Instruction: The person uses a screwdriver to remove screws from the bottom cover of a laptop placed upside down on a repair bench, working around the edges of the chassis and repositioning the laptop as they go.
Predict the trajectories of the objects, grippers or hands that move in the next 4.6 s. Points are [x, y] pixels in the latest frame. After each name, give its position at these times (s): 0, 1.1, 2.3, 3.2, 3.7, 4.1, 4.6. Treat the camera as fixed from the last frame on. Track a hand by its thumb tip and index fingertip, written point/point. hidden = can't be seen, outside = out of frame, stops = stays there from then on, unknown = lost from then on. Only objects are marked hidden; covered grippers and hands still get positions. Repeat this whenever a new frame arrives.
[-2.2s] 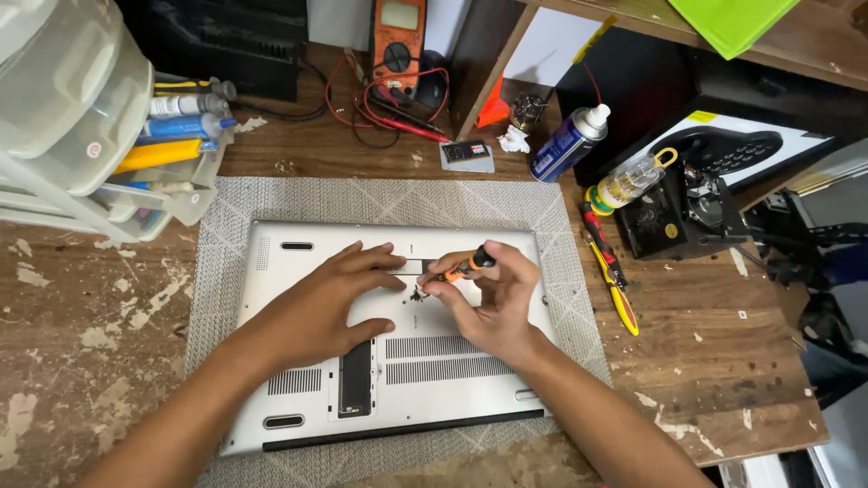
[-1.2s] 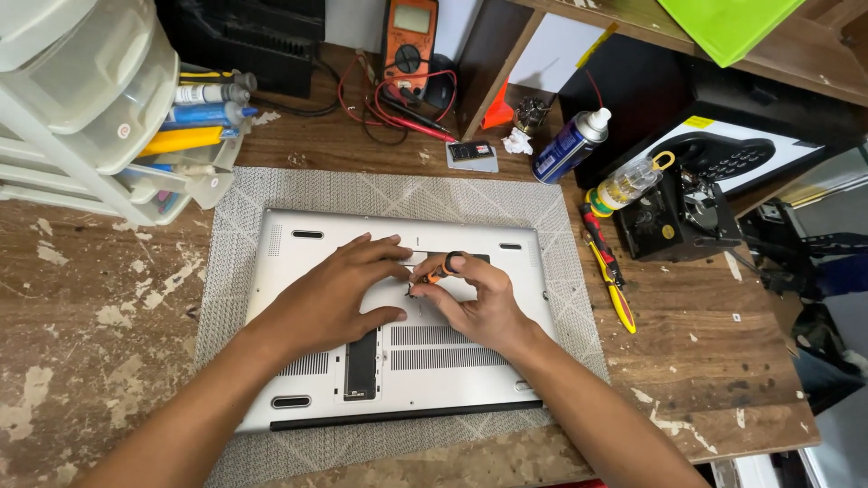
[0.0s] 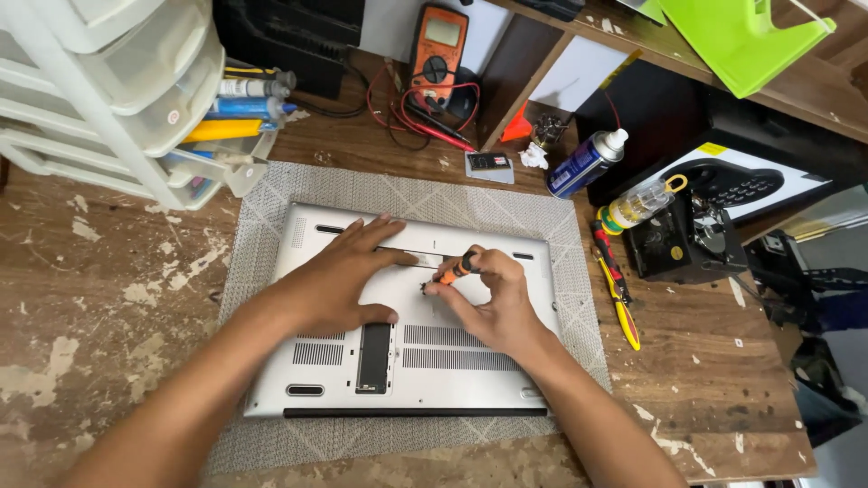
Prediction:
orange and black precision screwdriver: [452, 272] [457, 274] [454, 267] [445, 267] [446, 264] [455, 273] [512, 229]
left hand: [393, 323]/[412, 264] [387, 326]/[410, 272] [391, 325]/[411, 298] [389, 325]/[409, 289] [390, 329]/[401, 265] [390, 333]/[396, 235] [384, 330]/[396, 230]
right hand: [439, 288]/[471, 262] [443, 290]/[484, 263] [437, 285]/[473, 253] [429, 282]/[462, 251] [440, 282]/[470, 243] [442, 289]/[472, 253] [489, 250]/[547, 188]

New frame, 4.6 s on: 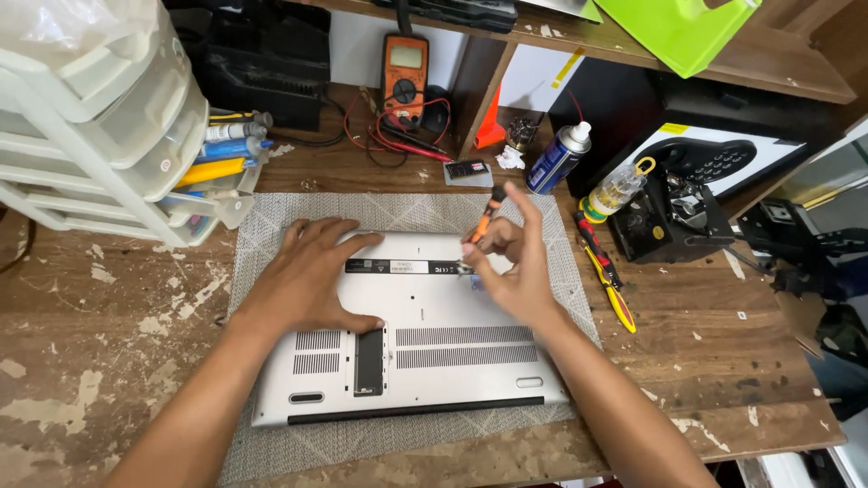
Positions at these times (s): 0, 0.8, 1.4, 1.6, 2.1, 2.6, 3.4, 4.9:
orange and black precision screwdriver: [481, 226] [458, 249] [449, 249] [443, 254] [434, 253] [421, 258] [441, 251] [448, 252]
silver laptop: [407, 323] [405, 299] stops
left hand: [375, 335]/[378, 241] [380, 312]/[395, 266] [376, 309]/[404, 281] [376, 309]/[404, 278] [373, 312]/[402, 279] [370, 328]/[399, 285] [373, 324]/[401, 289] [402, 307]/[412, 276]
right hand: [464, 248]/[507, 184] [448, 261]/[490, 201] [442, 265]/[476, 215] [437, 269]/[465, 222] [426, 268]/[446, 223] [415, 269]/[427, 225] [422, 266]/[459, 220] [429, 274]/[477, 213]

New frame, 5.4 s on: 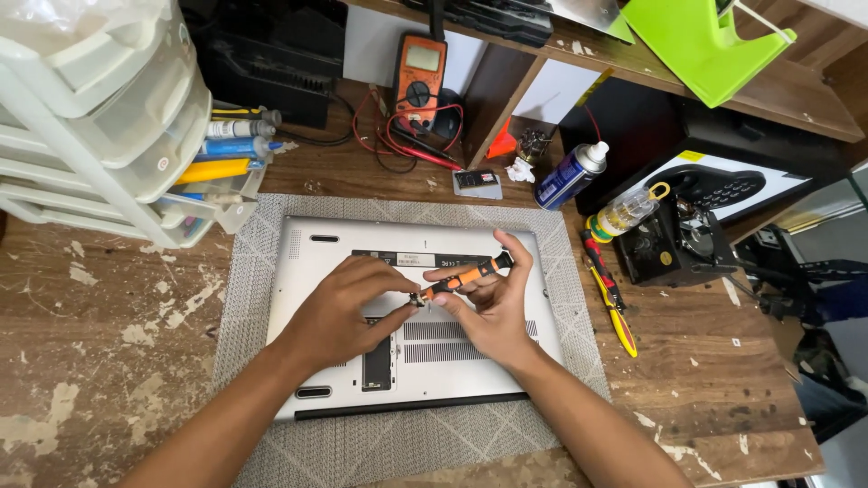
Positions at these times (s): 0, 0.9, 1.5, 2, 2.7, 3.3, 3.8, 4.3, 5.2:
orange and black precision screwdriver: [461, 279] [460, 276] [460, 277] [462, 276] [467, 269] [468, 271] [467, 272] [470, 277] [459, 366]
left hand: [408, 310]/[419, 290] [406, 303]/[418, 289] [401, 294]/[413, 289] [399, 294]/[404, 288] [393, 292]/[401, 285] [396, 297]/[404, 289] [401, 298]/[409, 273] [408, 344]/[416, 305] [418, 403]/[422, 381]
right hand: [441, 299]/[498, 234] [442, 297]/[495, 233] [448, 296]/[496, 237] [444, 292]/[489, 259] [458, 282]/[502, 261] [457, 279]/[503, 258] [455, 281]/[500, 258] [474, 274]/[503, 238] [453, 375]/[477, 331]

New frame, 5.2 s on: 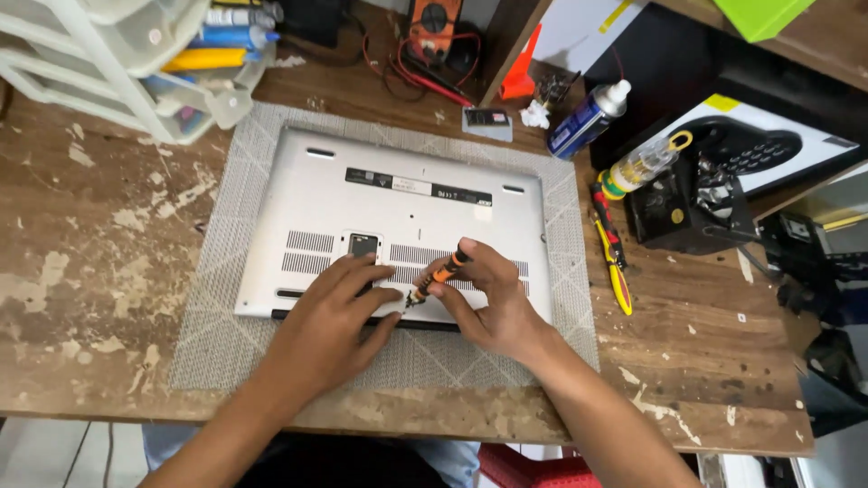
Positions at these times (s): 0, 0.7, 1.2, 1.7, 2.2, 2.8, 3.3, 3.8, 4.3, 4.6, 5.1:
orange and black precision screwdriver: [437, 278] [429, 288] [426, 289] [427, 291] [429, 288] [431, 290] [430, 294] stops
left hand: [394, 317]/[400, 296] [387, 328]/[394, 315] [388, 329]/[395, 313] [386, 330]/[394, 313] [387, 328]/[397, 312] [387, 329]/[397, 312] [387, 329]/[398, 311] [386, 331]/[395, 316] stops
right hand: [431, 290]/[457, 241] [429, 301]/[450, 253] [428, 303]/[449, 259] [425, 313]/[445, 265] [423, 312]/[448, 265] [423, 309]/[450, 271] [426, 315]/[451, 283] [424, 313]/[447, 279] [419, 315]/[440, 286] stops

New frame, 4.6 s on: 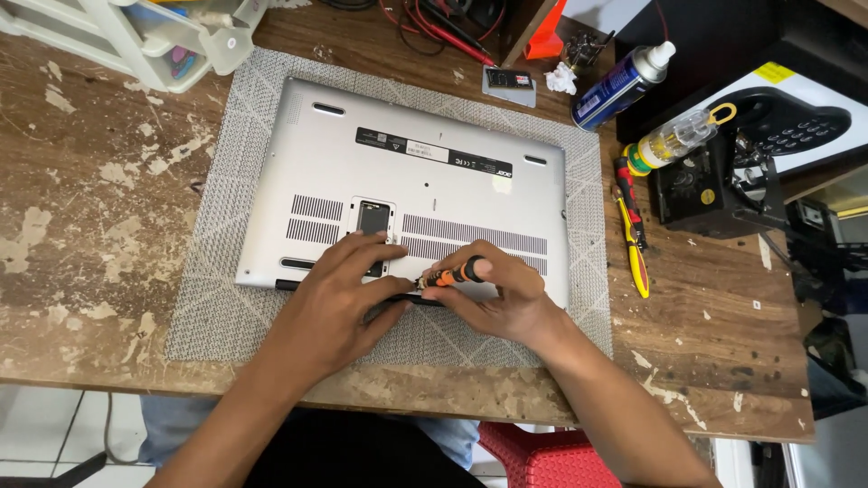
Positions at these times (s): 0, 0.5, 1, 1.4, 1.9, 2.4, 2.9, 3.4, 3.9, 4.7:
right hand: [436, 295]/[469, 260] [434, 297]/[470, 265] [429, 294]/[459, 270] [441, 296]/[476, 261] [441, 300]/[477, 266] [444, 299]/[476, 265] [442, 289]/[483, 250] [445, 294]/[491, 259] [437, 292]/[480, 263] [436, 286]/[478, 258]

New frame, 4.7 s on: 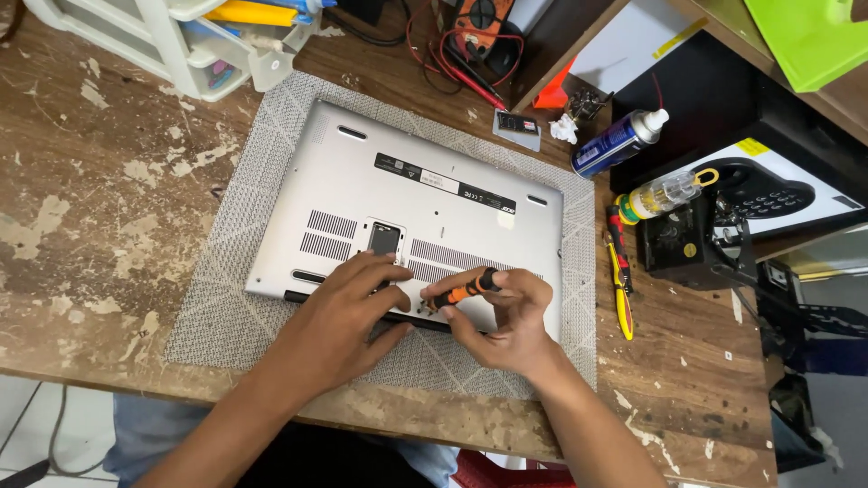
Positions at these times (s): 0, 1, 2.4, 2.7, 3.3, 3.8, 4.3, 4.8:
right hand: [444, 310]/[491, 287] [444, 319]/[495, 293] [446, 320]/[487, 300] [446, 316]/[485, 306] [438, 324]/[491, 296] [443, 312]/[492, 286] [442, 315]/[490, 295] [437, 321]/[493, 303]

